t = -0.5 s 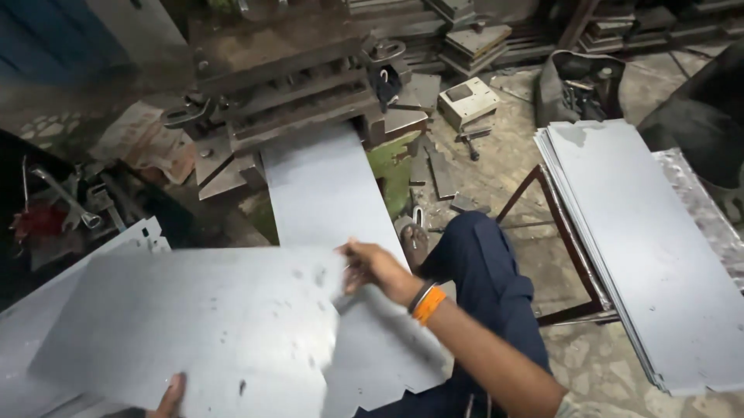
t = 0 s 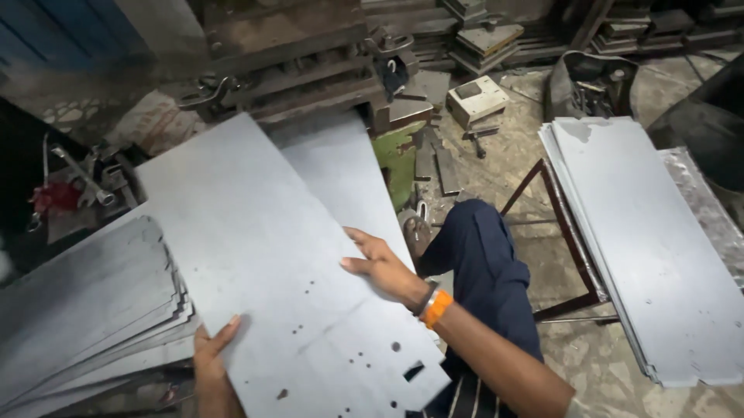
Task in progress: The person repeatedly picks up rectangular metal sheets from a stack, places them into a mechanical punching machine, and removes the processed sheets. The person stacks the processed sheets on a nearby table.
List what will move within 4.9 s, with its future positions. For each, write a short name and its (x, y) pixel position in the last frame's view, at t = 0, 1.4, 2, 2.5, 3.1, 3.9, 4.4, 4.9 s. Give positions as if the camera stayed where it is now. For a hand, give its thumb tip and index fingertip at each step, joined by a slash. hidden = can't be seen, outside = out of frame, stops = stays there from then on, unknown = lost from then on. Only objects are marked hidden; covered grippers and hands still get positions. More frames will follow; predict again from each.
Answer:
gray rectangular metal sheet with punched holes: (277, 284) (345, 194) (333, 160) (335, 157) (336, 159) (335, 159) (339, 168) (350, 259)
left hand: (232, 322)/(226, 312) (286, 206)/(301, 200) (292, 161)/(293, 161) (296, 159)/(295, 156) (297, 160)/(295, 158) (298, 159)/(297, 160) (297, 165)/(296, 161) (315, 326)/(307, 308)
right hand: (339, 265)/(337, 230) (390, 178)/(386, 164) (369, 131)/(366, 126) (372, 129)/(373, 122) (372, 129)/(379, 125) (372, 128)/(373, 125) (373, 133)/(378, 122) (408, 282)/(407, 254)

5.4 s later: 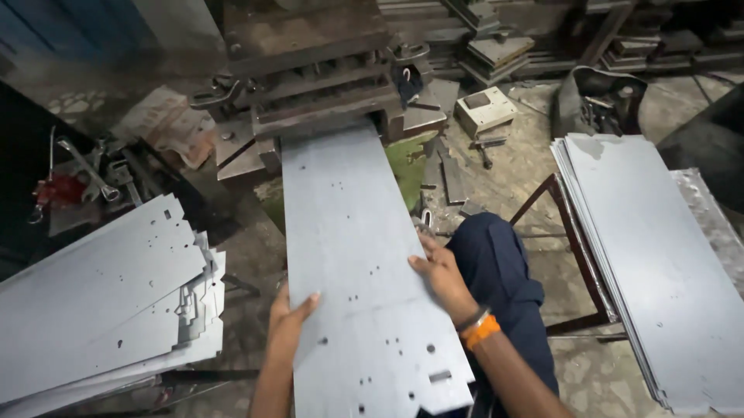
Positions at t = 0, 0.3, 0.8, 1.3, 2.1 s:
gray rectangular metal sheet with punched holes: (358, 261) (337, 248) stops
gray rectangular metal sheet with punched holes: (84, 293) (84, 293) (70, 306) (89, 291) (276, 275)
left hand: (317, 296)/(305, 275) (261, 286)/(234, 267) (191, 280)/(155, 271) (160, 369)/(137, 361) (245, 311)/(228, 297)
right hand: (409, 258)/(407, 235) (383, 251)/(379, 227) (221, 267)/(239, 249) (208, 264)/(210, 259) (364, 260)/(350, 248)

